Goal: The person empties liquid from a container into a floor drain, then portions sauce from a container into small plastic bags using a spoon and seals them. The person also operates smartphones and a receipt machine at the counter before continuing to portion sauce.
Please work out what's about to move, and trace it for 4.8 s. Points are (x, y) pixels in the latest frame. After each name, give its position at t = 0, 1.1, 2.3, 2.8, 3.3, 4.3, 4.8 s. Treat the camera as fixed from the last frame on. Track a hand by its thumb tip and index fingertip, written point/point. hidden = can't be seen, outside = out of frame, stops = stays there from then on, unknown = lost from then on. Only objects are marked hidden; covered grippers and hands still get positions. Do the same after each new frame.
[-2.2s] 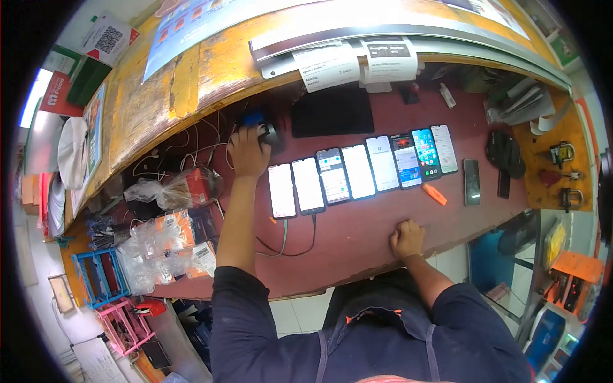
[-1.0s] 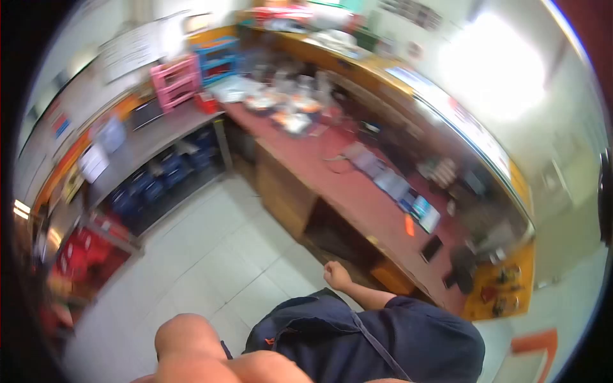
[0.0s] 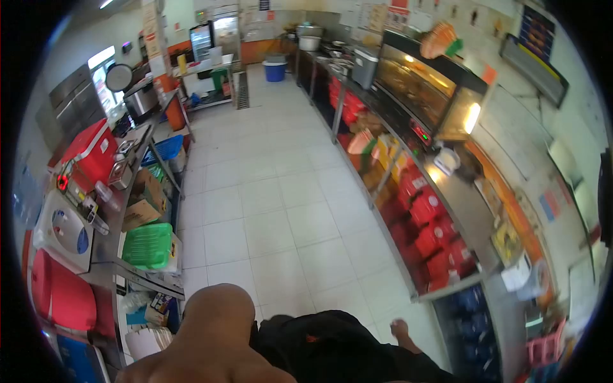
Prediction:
right hand: (390, 325)/(393, 325) (345, 155)/(347, 156) (335, 64)/(336, 65) (334, 64)/(337, 64) (334, 67)/(338, 68) (334, 52)/(336, 54) (335, 54)/(334, 55)

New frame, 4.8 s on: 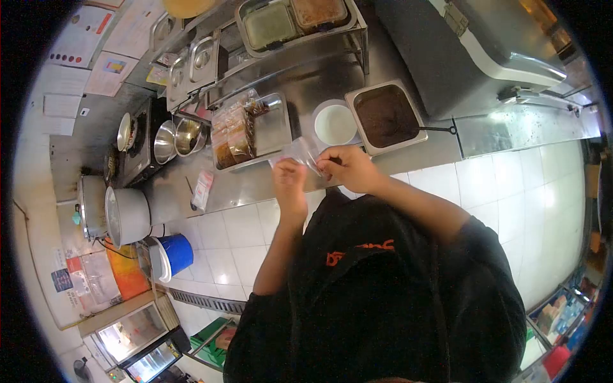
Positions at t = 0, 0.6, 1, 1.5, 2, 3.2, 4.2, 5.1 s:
small clear zip bag: (305, 155) (330, 199) (349, 178) (382, 158) (393, 151) (397, 189) (391, 158) (352, 154)
left hand: (301, 167)/(299, 165) (311, 171)/(321, 167) (350, 178)/(339, 175) (371, 172)/(366, 179) (392, 157)/(383, 157) (412, 227)/(381, 121) (383, 165)/(372, 161) (362, 168)/(344, 160)
right hand: (321, 165)/(320, 170) (344, 194)/(343, 191) (358, 183)/(363, 181) (374, 184)/(375, 183) (383, 185)/(390, 177) (402, 179)/(400, 190) (446, 165)/(445, 149) (415, 120)/(414, 119)

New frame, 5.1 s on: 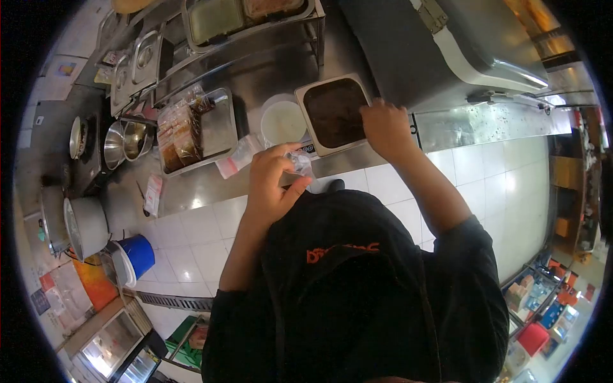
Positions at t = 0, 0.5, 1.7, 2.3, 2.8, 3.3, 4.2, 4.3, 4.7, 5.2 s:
small clear zip bag: (299, 164) (282, 157) (300, 138) (325, 124) (324, 127) (294, 132) (294, 133) (293, 135) (287, 134) (313, 128)
small ladle with black handle: (374, 120) (379, 121) (375, 135) (370, 119) (369, 124) (358, 136) (357, 135) (354, 138) (368, 136) (368, 121)
left hand: (309, 179)/(290, 171) (301, 169)/(271, 129) (313, 149)/(290, 116) (340, 128)/(307, 90) (340, 131)/(304, 92) (309, 139)/(275, 111) (306, 138)/(274, 111) (305, 140)/(274, 113) (302, 139)/(271, 113) (323, 137)/(294, 103)
right hand: (371, 119)/(370, 118) (383, 125)/(375, 122) (383, 140)/(382, 136) (382, 128)/(382, 123) (381, 132)/(381, 129) (368, 142)/(365, 139) (364, 138)/(362, 136) (360, 141)/(360, 140) (374, 136)/(376, 133) (377, 132)/(379, 128)

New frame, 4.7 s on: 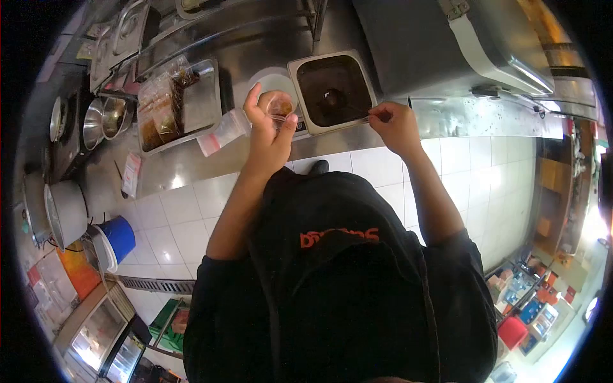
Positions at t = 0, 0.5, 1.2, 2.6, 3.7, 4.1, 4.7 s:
small clear zip bag: (279, 108) (308, 103) (306, 105) (218, 251) (132, 172) (148, 146) (173, 81)
small ladle with black handle: (362, 117) (366, 101) (360, 98) (383, 110) stops
left hand: (294, 115)/(262, 84) (319, 113)/(289, 74) (317, 115)/(286, 75) (208, 271)/(146, 112) (122, 176)/(122, 174) (144, 149)/(141, 146) (120, 128)/(118, 121)
right hand: (371, 117)/(373, 114) (378, 113)/(380, 109) (370, 116)/(370, 110) (321, 205)/(313, 184) (138, 168)/(134, 168) (144, 146)/(145, 141) (174, 73)/(178, 67)

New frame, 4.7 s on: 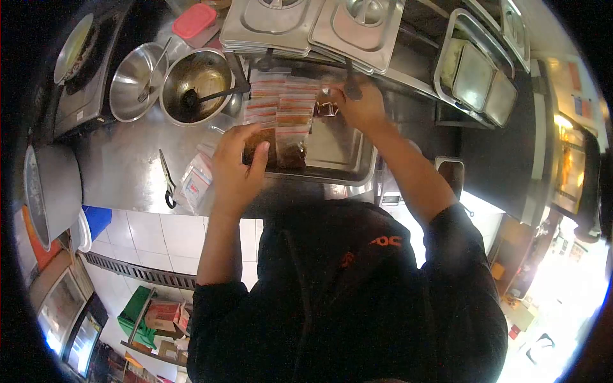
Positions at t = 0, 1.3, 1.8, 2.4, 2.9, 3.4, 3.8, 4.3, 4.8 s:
small clear zip bag: hidden hidden hidden (425, 209) (417, 197) (421, 208) (422, 209) (427, 212) (430, 235)
left hand: (264, 143)/(256, 126) (381, 190)/(384, 180) (387, 182)/(388, 175) (421, 196)/(414, 189) (400, 181)/(390, 171) (412, 207)/(403, 200) (401, 220)/(402, 215) (424, 224)/(420, 215) (430, 229)/(424, 218)
right hand: (337, 96)/(339, 88) (378, 260)/(375, 245) (387, 245)/(388, 246) (430, 217)/(424, 211) (425, 212)/(422, 212) (420, 231)/(420, 227) (421, 235)/(420, 227) (418, 231)/(421, 225) (442, 243)/(446, 230)

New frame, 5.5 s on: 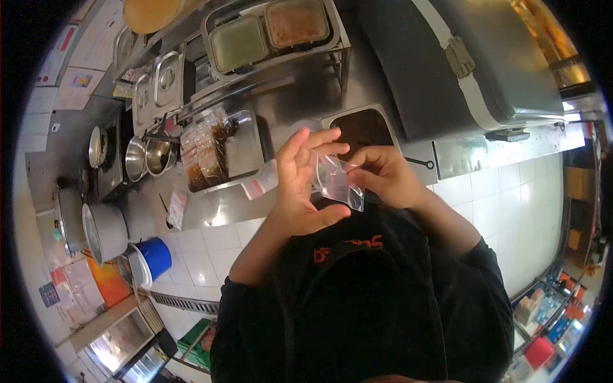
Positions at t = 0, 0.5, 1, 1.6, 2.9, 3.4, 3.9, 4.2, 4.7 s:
small clear zip bag: (337, 182) (341, 178) (336, 186) (321, 172) (328, 167) (344, 161) (349, 165) (348, 161) (313, 161)
small ladle with black handle: (410, 159) (410, 159) (410, 159) (390, 155) (395, 167) (393, 155) (387, 162) (386, 158) (383, 163)
left hand: (351, 209)/(303, 126) (372, 198)/(342, 156) (348, 200)/(325, 190) (336, 186)/(314, 155) (336, 173)/(321, 151) (351, 168)/(334, 140) (361, 166)/(333, 134) (357, 165)/(332, 133) (324, 167)/(296, 145)
right hand: (349, 174)/(344, 174) (361, 171)/(357, 157) (377, 176)/(367, 151) (405, 158)/(400, 154) (404, 170)/(406, 167) (406, 162)/(408, 158) (404, 161)/(407, 163) (401, 163)/(402, 160) (394, 168)/(394, 167)

